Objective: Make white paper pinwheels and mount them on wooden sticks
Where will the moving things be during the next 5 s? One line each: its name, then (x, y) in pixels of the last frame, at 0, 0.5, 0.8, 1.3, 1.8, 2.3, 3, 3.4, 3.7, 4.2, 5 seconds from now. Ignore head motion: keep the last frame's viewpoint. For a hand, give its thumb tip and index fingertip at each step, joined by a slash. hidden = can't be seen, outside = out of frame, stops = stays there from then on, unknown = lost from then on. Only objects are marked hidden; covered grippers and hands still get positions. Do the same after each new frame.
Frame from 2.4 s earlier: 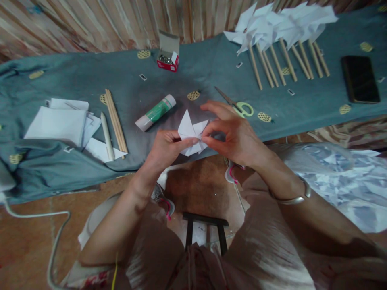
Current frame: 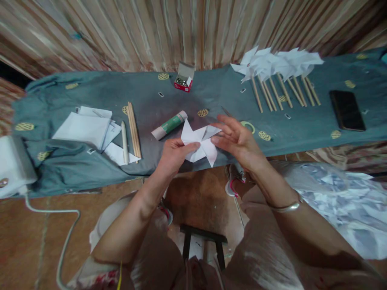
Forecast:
right hand: (210, 141)/(215, 118) (201, 144)/(205, 124) (200, 146)/(204, 126) stops

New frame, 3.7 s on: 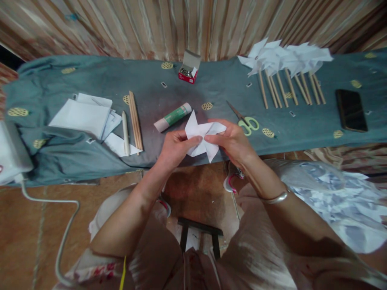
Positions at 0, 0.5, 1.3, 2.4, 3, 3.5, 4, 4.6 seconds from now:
white paper pinwheel: (203, 137) (204, 135) (203, 136) (201, 135) (192, 129) (137, 109) (132, 108) (147, 108)
left hand: (203, 138)/(201, 139) (205, 140)/(202, 138) (202, 138)/(200, 138) (203, 137)/(199, 137) (193, 133)/(189, 132) (140, 112)/(136, 115) (135, 110)/(132, 113) (150, 110)/(146, 112)
right hand: (202, 138)/(208, 122) (204, 136)/(209, 122) (202, 138)/(207, 122) (207, 133)/(206, 126) (222, 112)/(220, 115) (220, 108)/(217, 110) (201, 102)/(198, 105) (188, 67)/(184, 74)

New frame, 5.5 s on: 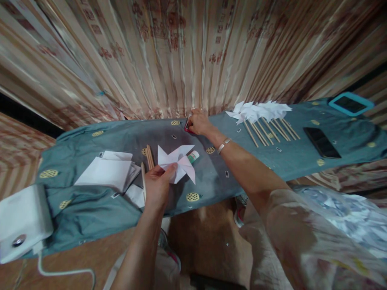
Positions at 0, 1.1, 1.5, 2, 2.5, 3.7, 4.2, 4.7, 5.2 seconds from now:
white paper pinwheel: (177, 163) (182, 161) (182, 163) (181, 163) (191, 167) (204, 173) (205, 173) (207, 175) (209, 173)
small metal thumbtack: hidden hidden hidden hidden hidden (218, 163) (218, 164) (219, 167) (231, 167)
left hand: (178, 164)/(174, 164) (183, 163)/(178, 163) (184, 164)/(178, 164) (184, 164)/(179, 163) (193, 169)/(187, 167) (206, 175)/(202, 174) (206, 176)/(203, 175) (207, 176)/(205, 175) (209, 175)/(207, 176)
right hand: (191, 126)/(189, 125) (191, 125)/(189, 122) (190, 125)/(190, 122) (195, 124)/(191, 125) (211, 143)/(208, 145) (220, 165)/(218, 165) (220, 166)/(218, 167) (222, 170)/(220, 171) (233, 168)/(232, 169)

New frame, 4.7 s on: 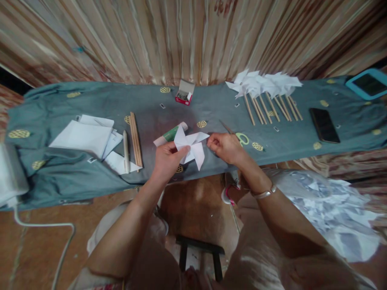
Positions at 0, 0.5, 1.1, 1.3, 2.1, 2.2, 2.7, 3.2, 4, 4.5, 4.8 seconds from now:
small metal thumbtack: (207, 143) (217, 140) (200, 152) stops
left hand: (190, 148)/(189, 147) (193, 147)/(191, 148) (201, 152)/(198, 151) stops
right hand: (210, 145)/(208, 147) (218, 140)/(217, 141) (203, 155)/(202, 156) (202, 156)/(201, 156) (201, 156)/(201, 157) (201, 156)/(201, 157) (202, 155)/(202, 157) (199, 159)/(201, 157) (199, 157)/(201, 158) (198, 156)/(201, 155) (197, 155)/(202, 135)

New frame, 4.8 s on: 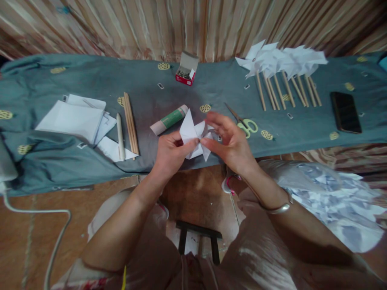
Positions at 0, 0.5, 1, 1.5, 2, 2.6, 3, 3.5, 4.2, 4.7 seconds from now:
white paper pinwheel: (196, 137) (201, 141) (202, 143) (202, 143) (203, 142) (203, 140) stops
left hand: (204, 140)/(198, 139) (204, 144)/(200, 143) (207, 146)/(201, 146) (206, 145)/(201, 146) (208, 145)/(202, 144) (207, 144)/(202, 142) (206, 144)/(201, 144) (206, 142)/(201, 140) (206, 141)/(199, 134) (205, 140)/(200, 133)
right hand: (199, 142)/(205, 120) (202, 146)/(210, 108) (203, 147)/(206, 115) (201, 147)/(205, 119) (202, 145)/(206, 118) (202, 144)/(206, 119) (202, 143)/(206, 120) (202, 142)/(206, 120) (207, 135)/(206, 124) (211, 131)/(207, 125)

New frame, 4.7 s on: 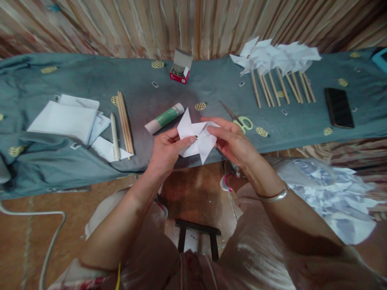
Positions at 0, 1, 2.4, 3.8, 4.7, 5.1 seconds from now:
white paper pinwheel: (197, 136) (198, 130) (198, 130) (193, 126) (195, 128) (197, 129)
small metal thumbtack: (196, 137) (200, 130) (201, 130) hidden hidden hidden
left hand: (199, 137)/(195, 131) (202, 135)/(198, 130) (202, 134)/(198, 130) (194, 129)/(190, 124) (195, 130)/(193, 125) (197, 131)/(192, 125)
right hand: (204, 129)/(201, 122) (204, 134)/(204, 133) (205, 131)/(204, 131) (219, 128)/(220, 129) (208, 127)/(204, 127) (206, 134)/(206, 132)

